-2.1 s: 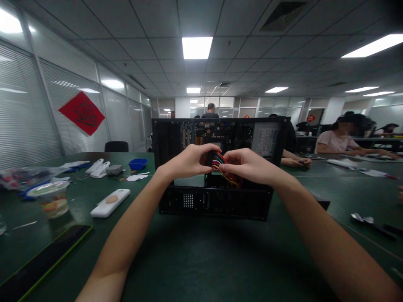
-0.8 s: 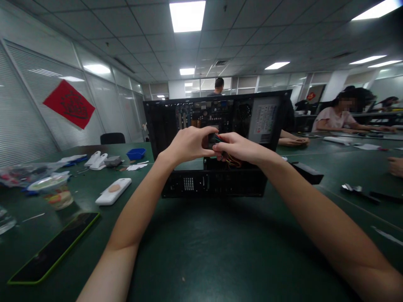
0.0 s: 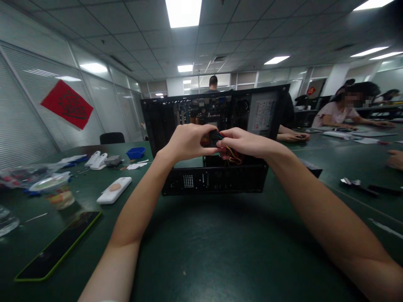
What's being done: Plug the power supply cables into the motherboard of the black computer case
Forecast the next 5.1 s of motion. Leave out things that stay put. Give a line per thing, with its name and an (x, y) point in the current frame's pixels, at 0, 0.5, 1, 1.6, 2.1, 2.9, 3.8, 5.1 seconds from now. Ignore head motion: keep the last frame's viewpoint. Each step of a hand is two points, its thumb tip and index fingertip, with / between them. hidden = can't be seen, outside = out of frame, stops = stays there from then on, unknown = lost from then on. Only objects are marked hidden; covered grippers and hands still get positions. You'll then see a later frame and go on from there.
multicolored power supply cable bundle: (224, 147) (223, 147) (218, 138) (213, 152) (212, 157) stops
left hand: (217, 149)/(216, 132) (216, 147)/(217, 127) (207, 129)/(212, 123) (209, 141)/(212, 139) (208, 152)/(210, 151) (206, 152)/(206, 152) stops
right hand: (214, 145)/(218, 149) (212, 144)/(217, 147) (219, 116)/(209, 132) (219, 144)/(215, 141) (219, 155)/(218, 155) (218, 157)/(218, 157) (214, 152)/(211, 149) (214, 153)/(212, 148)

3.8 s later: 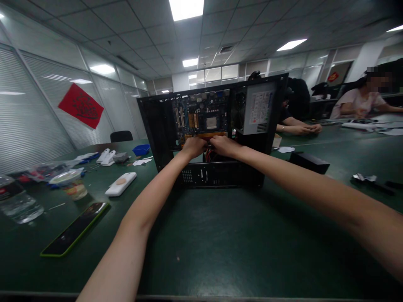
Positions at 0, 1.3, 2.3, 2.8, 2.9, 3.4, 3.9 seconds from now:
multicolored power supply cable bundle: (208, 152) (209, 153) (210, 153) (210, 152) (210, 151) (209, 153) (226, 150)
left hand: (206, 148)/(207, 147) (206, 147)/(207, 147) (207, 147)/(207, 149) (206, 147)/(206, 149) (206, 147)/(206, 149) (206, 147)/(205, 150) (223, 158)/(217, 163)
right hand: (213, 148)/(210, 145) (213, 149)/(212, 144) (218, 146)/(218, 147) (219, 146)/(218, 147) (220, 146)/(218, 147) (220, 145)/(219, 147) (236, 164)/(243, 163)

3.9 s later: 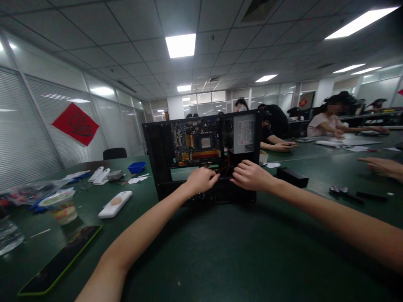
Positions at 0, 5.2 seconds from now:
black computer case: (204, 159) (148, 174)
right hand: (232, 181)/(237, 180) (108, 223)/(114, 227)

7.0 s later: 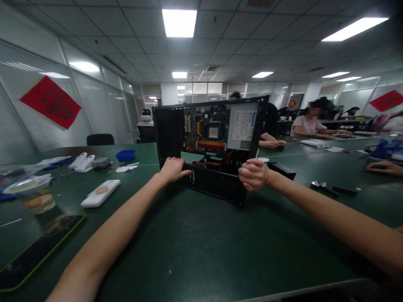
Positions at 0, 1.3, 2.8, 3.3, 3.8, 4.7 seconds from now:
black computer case: (207, 151) (191, 144) (196, 143) (192, 147) stops
multicolored power supply cable bundle: (222, 162) (222, 162) (195, 156) (188, 156) (188, 155) (191, 153)
left hand: (192, 171)/(182, 165) (182, 173)/(173, 171) (196, 161)/(199, 153) (186, 161)/(190, 158) (189, 157)/(190, 147) (188, 151)/(192, 136)
right hand: (240, 182)/(240, 179) (212, 165)/(221, 166) (195, 167)/(208, 167) (187, 161)/(196, 166) (186, 161)/(189, 163) (187, 146)/(188, 149)

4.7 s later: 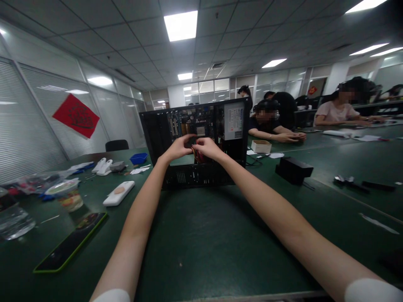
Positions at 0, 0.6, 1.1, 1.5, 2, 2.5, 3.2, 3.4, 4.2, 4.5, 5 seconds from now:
multicolored power supply cable bundle: (197, 153) (198, 151) (198, 149) (199, 149) (203, 151) (205, 151) (205, 145) (204, 137) (199, 142) (200, 153) (202, 156)
left hand: (194, 151)/(197, 136) (193, 148)/(195, 135) (193, 148)/(196, 135) (194, 148)/(199, 132) (200, 152)/(204, 133) (200, 155)/(201, 141) (197, 144)/(196, 125) (199, 137)/(194, 122) (193, 136)/(194, 132) (197, 149)/(198, 147) (200, 154)/(201, 154)
right hand: (192, 147)/(194, 149) (193, 144)/(194, 146) (192, 145)/(191, 146) (190, 147)/(191, 147) (195, 147)/(196, 148) (199, 150)/(199, 152) (196, 141)/(196, 141) (197, 124)/(195, 131) (204, 134)/(197, 126) (203, 146)/(202, 144) (210, 153)/(208, 151)

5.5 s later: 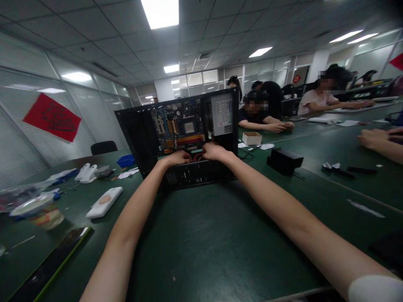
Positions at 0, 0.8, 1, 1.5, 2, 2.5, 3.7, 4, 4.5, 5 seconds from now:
multicolored power supply cable bundle: (195, 157) (199, 166) (198, 166) (194, 164) stops
left hand: (190, 161)/(192, 163) (182, 167)/(185, 169) (187, 163)/(189, 163) (188, 158)/(186, 158) (191, 158)/(189, 158) (190, 159)/(187, 159) (190, 159)/(188, 157) (191, 160)/(187, 158) (191, 156)/(191, 159) (190, 157)/(191, 159)
right hand: (205, 157)/(205, 155) (212, 162)/(213, 160) (210, 160)/(211, 158) (201, 160)/(203, 159) (203, 161)/(204, 161) (203, 162)/(204, 161) (200, 157)/(198, 155) (200, 157)/(199, 154) (200, 156)/(198, 153) (203, 154)/(201, 155)

